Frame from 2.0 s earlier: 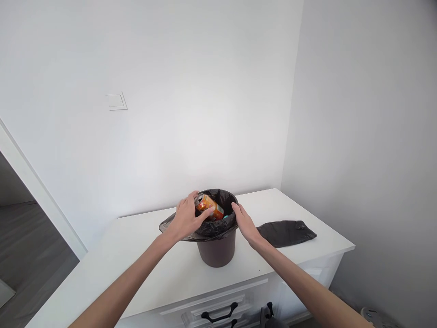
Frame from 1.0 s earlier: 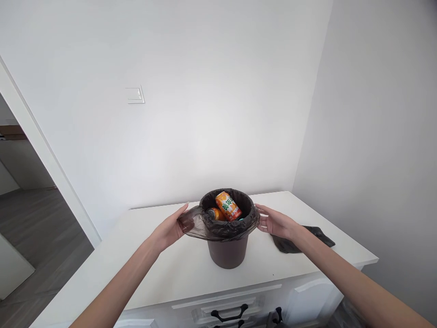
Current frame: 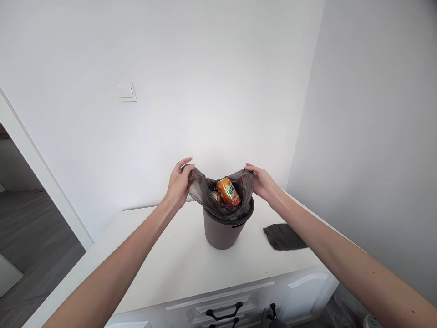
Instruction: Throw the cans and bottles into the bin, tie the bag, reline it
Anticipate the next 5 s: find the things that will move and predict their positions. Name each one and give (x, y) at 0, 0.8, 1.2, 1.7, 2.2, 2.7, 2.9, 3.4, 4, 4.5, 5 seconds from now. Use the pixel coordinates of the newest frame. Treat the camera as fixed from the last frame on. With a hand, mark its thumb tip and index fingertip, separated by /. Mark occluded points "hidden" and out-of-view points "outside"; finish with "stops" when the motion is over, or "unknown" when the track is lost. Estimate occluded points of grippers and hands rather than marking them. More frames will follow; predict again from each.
brown plastic waste bin: (225, 224) (218, 223) (218, 223) (218, 223) (218, 223) (218, 223) (218, 223) (208, 212) (206, 217) (211, 220) (215, 214)
dark trash bag filled with cans and bottles: (224, 202) (215, 200) (216, 193) (214, 185) (212, 173) (210, 177) (212, 180) (206, 183) (198, 184) (203, 180) (210, 200)
left hand: (196, 166)/(192, 159) (201, 177)/(205, 172) (189, 168)/(189, 164) (176, 155)/(176, 159) (169, 153)/(171, 155) (203, 156)/(202, 153) (202, 158)/(200, 156) (210, 206)/(205, 212) (208, 203)/(205, 211) (215, 207)/(216, 209) (218, 199)/(218, 198)
right hand: (245, 169)/(248, 164) (228, 157)/(231, 150) (239, 153)/(244, 149) (248, 156)/(254, 154) (248, 158)/(253, 155) (208, 174)/(204, 163) (202, 170)/(205, 173) (205, 160)/(205, 165) (192, 168)/(194, 176) (197, 150)/(196, 157) unknown

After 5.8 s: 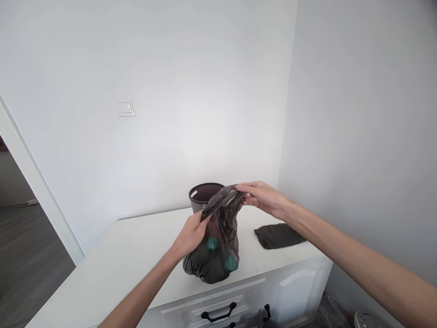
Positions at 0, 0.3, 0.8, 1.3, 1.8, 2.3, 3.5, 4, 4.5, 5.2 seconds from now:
dark trash bag filled with cans and bottles: (214, 241) (213, 238) (218, 245) (216, 246) (211, 243) (210, 246) (210, 253) (226, 258) (231, 245) (247, 229)
left hand: (214, 211)/(211, 226) (183, 205)/(190, 204) (195, 203)/(190, 212) (192, 204)/(190, 208) (190, 203)/(190, 206) (195, 204)/(195, 201) (217, 232)/(222, 222) (226, 232)/(204, 213) (232, 220)/(238, 222) (242, 206)/(242, 209)
right hand: (233, 188)/(232, 193) (246, 191)/(243, 190) (276, 228)/(268, 217) (236, 200)/(233, 205) (220, 197)/(221, 198) (220, 192)/(220, 199) unknown

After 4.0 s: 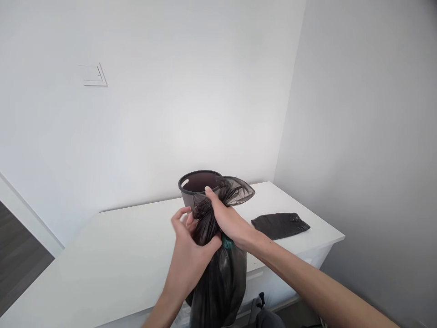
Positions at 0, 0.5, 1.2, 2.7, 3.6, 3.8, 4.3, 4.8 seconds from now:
dark trash bag filled with cans and bottles: (220, 269) (223, 253) (242, 232) (251, 240) (254, 257) (255, 261) (269, 189) (265, 191)
left hand: (219, 233)/(192, 209) (228, 217)/(235, 220) (240, 199)/(240, 204) (245, 186)/(250, 193) (242, 194)/(245, 201) (226, 205)/(229, 206) (171, 249)/(171, 253) (174, 253)/(174, 256)
right hand: (209, 194)/(197, 207) (228, 196)/(231, 214) (254, 197)/(254, 196) (253, 197)/(249, 202) (244, 223)/(247, 221) (245, 214)/(256, 228) (270, 164)/(273, 168) (246, 188)/(247, 189)

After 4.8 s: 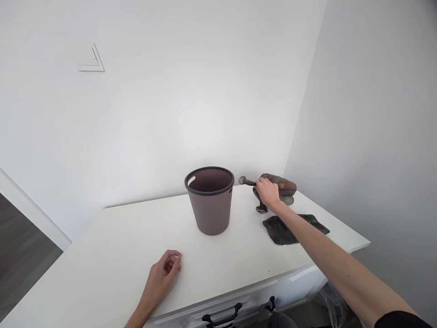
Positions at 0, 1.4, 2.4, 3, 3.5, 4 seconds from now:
dark trash bag filled with cans and bottles: (279, 190) (270, 193) stops
empty black bin liner: (290, 230) (297, 231) (291, 236) (293, 263) (281, 226) (360, 310)
left hand: (181, 256)/(181, 259) (182, 263)/(181, 263) (181, 261)/(179, 262) (258, 262)/(254, 257) (235, 222)/(232, 224) (256, 211)/(245, 223)
right hand: (258, 186)/(259, 187) (274, 241)/(269, 231) (276, 246)/(267, 242) (284, 222)/(273, 217) (298, 197)/(288, 194) (303, 251)/(283, 250)

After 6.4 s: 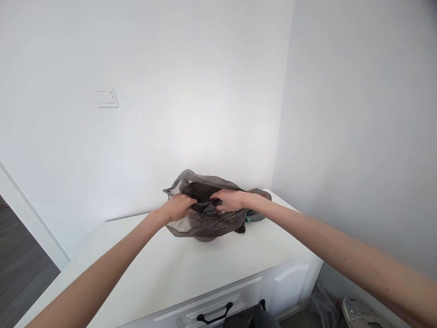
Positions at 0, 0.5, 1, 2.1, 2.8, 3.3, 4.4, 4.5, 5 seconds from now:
brown plastic waste bin: (206, 223) (199, 255) (197, 252) (203, 252) (205, 244) (273, 232) (288, 220) stops
empty black bin liner: (208, 206) (200, 248) (196, 242) (201, 230) (205, 239) (273, 224) (293, 213) stops
left hand: (196, 212)/(195, 213) (192, 262)/(194, 233) (184, 240)/(188, 215) (180, 258)/(174, 220) (168, 294)/(173, 278) (158, 279)/(161, 263) (177, 256)/(173, 243) stops
right hand: (217, 210)/(210, 202) (201, 239)/(196, 239) (205, 233)/(197, 229) unknown

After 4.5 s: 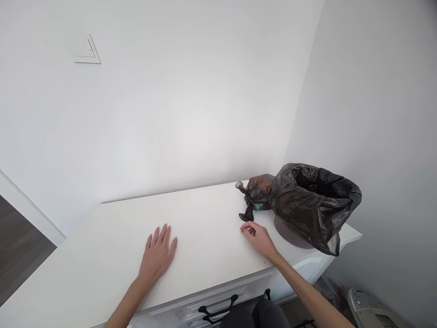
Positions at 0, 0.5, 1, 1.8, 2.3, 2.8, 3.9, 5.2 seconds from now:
dark trash bag filled with cans and bottles: (259, 192) (259, 192) (259, 192) (259, 192) (259, 192) (260, 194) (223, 234) (221, 256)
left hand: (175, 242)/(171, 228) (174, 241)/(171, 229) (173, 241)/(169, 228) (173, 240)/(169, 228) (173, 241)/(169, 229) (172, 242)/(170, 230) (203, 257)/(211, 242) (191, 247)/(187, 232)
right hand: (244, 230)/(242, 232) (247, 229)/(243, 231) (246, 228)/(243, 230) (246, 230)/(243, 233) (246, 230)/(243, 231) (249, 216)/(247, 211) (220, 250)/(214, 249) (227, 259)/(222, 246)

